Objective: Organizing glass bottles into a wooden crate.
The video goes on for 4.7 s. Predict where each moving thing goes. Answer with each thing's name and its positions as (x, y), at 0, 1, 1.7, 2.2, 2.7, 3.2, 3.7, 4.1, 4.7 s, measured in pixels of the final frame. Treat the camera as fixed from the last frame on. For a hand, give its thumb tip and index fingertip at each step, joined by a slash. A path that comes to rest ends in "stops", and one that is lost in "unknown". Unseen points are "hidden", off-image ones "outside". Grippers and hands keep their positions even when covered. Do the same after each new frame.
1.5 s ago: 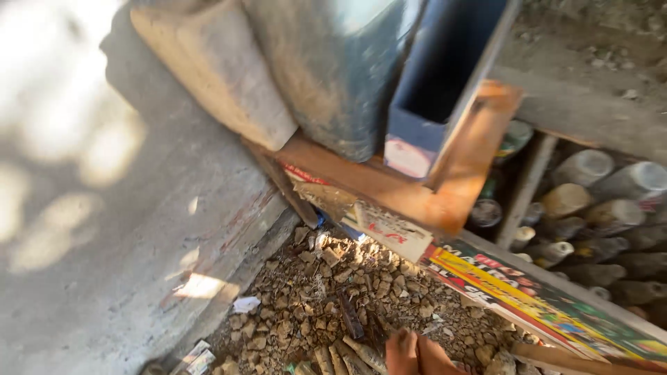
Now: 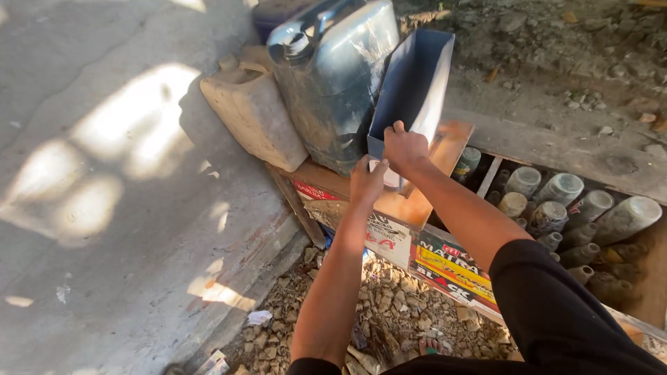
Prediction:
blue file holder: (410, 104) (402, 108) (403, 101) (363, 126) (277, 197) (196, 328) outside outside outside
left hand: (385, 160)/(374, 157) (387, 143)/(360, 139) (380, 144)/(356, 134) (322, 172)/(309, 164) (230, 267)/(225, 264) outside outside outside outside
right hand: (387, 152)/(391, 138) (396, 163)/(394, 153) (393, 164)/(395, 152) (339, 197)/(341, 184) (248, 286)/(247, 272) outside/(205, 374) outside outside outside

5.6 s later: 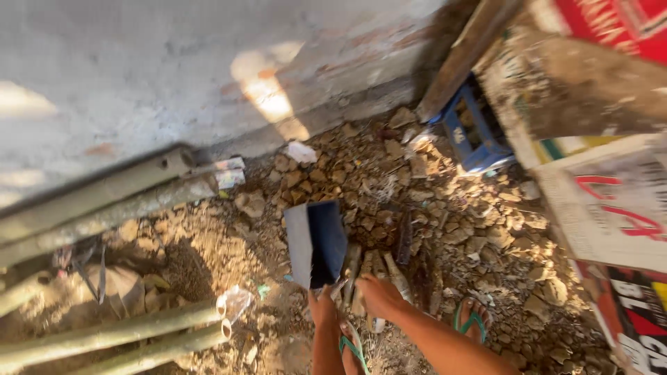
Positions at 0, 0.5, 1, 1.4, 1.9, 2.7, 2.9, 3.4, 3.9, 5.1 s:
left hand: (329, 287)/(313, 287) (446, 235)/(444, 235) unknown
right hand: (367, 299)/(360, 284) (478, 271)/(474, 262) unknown

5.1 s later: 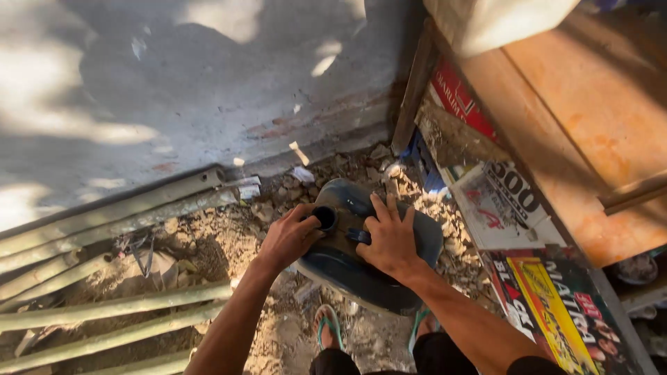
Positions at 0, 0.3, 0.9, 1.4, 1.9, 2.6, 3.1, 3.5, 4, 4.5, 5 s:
gray-blue jerrycan: (367, 248) (381, 305) (385, 328) (380, 337) outside outside (428, 374) (427, 374) outside stops
left hand: (320, 236)/(316, 227) (356, 276)/(355, 268) (364, 318)/(368, 313) (358, 326)/(360, 320) (405, 358)/(407, 352) (414, 350)/(417, 346) (408, 349)/(419, 343) (406, 360)/(419, 348) outside/(427, 358) (447, 330)/(458, 305) (513, 362)/(531, 335)
right hand: (361, 252)/(368, 233) (380, 308)/(391, 293) (384, 345)/(397, 339) (379, 358)/(391, 351) outside outside outside/(436, 371) outside outside (522, 324)/(581, 334) (549, 329)/(634, 336)

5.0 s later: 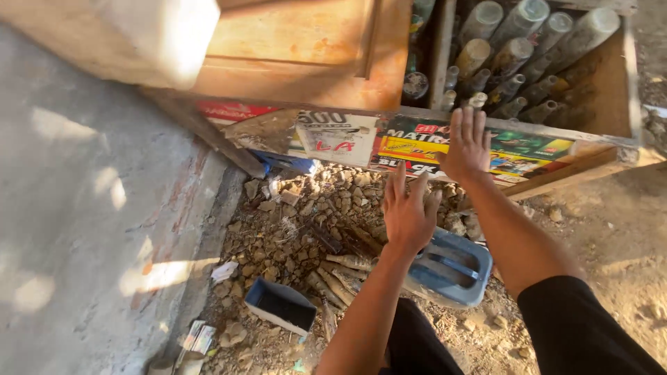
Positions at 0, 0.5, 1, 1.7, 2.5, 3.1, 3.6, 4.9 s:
dirty dark brown glass bottle: (511, 58) (511, 58) (511, 58) (511, 58) (511, 58) (511, 58) (511, 58) (532, 38)
left hand: (434, 195)/(423, 171) (509, 133)/(488, 99) (508, 143)/(494, 102) (489, 132)/(474, 96) (492, 129)/(471, 108) (481, 131)/(463, 112) (527, 79)/(501, 58) (497, 67)/(479, 28)
right hand: (434, 154)/(457, 109) (437, 146)/(442, 110) (448, 126)/(451, 96) (442, 156)/(447, 136) (458, 161)/(451, 134) (517, 166)/(501, 147) (551, 42)/(558, 25) (526, 29)/outside

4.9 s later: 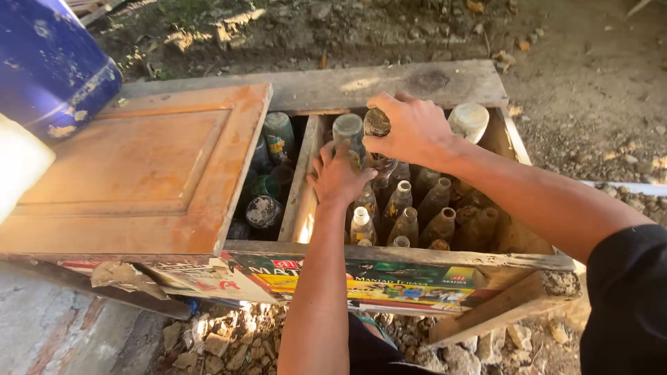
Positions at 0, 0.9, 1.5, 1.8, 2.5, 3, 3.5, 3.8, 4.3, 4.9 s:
dirty dark brown glass bottle: (379, 146) (218, 127) outside outside outside outside outside outside outside outside
left hand: (375, 178)/(346, 141) (144, 171)/(163, 157) outside outside outside outside outside outside outside outside
right hand: (370, 137)/(374, 104) (200, 156)/(197, 61) outside/(129, 374) outside outside outside outside outside outside outside

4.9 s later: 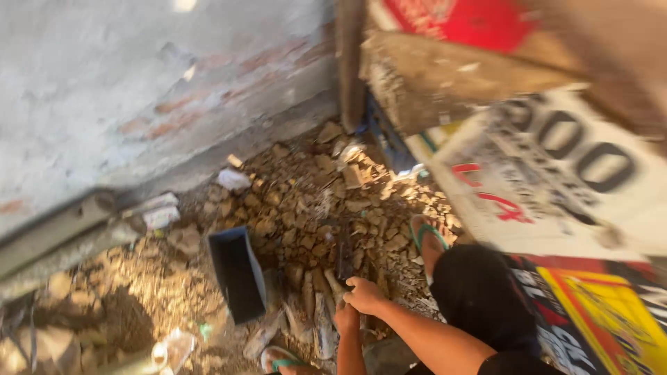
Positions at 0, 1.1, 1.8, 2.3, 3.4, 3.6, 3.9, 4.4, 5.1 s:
dusty tan glass bottle: hidden hidden outside outside outside outside outside hidden (465, 127)
left hand: (351, 295)/(344, 298) outside outside outside outside outside outside outside (429, 237)/(415, 189)
right hand: (347, 301)/(350, 284) outside outside outside outside outside unknown

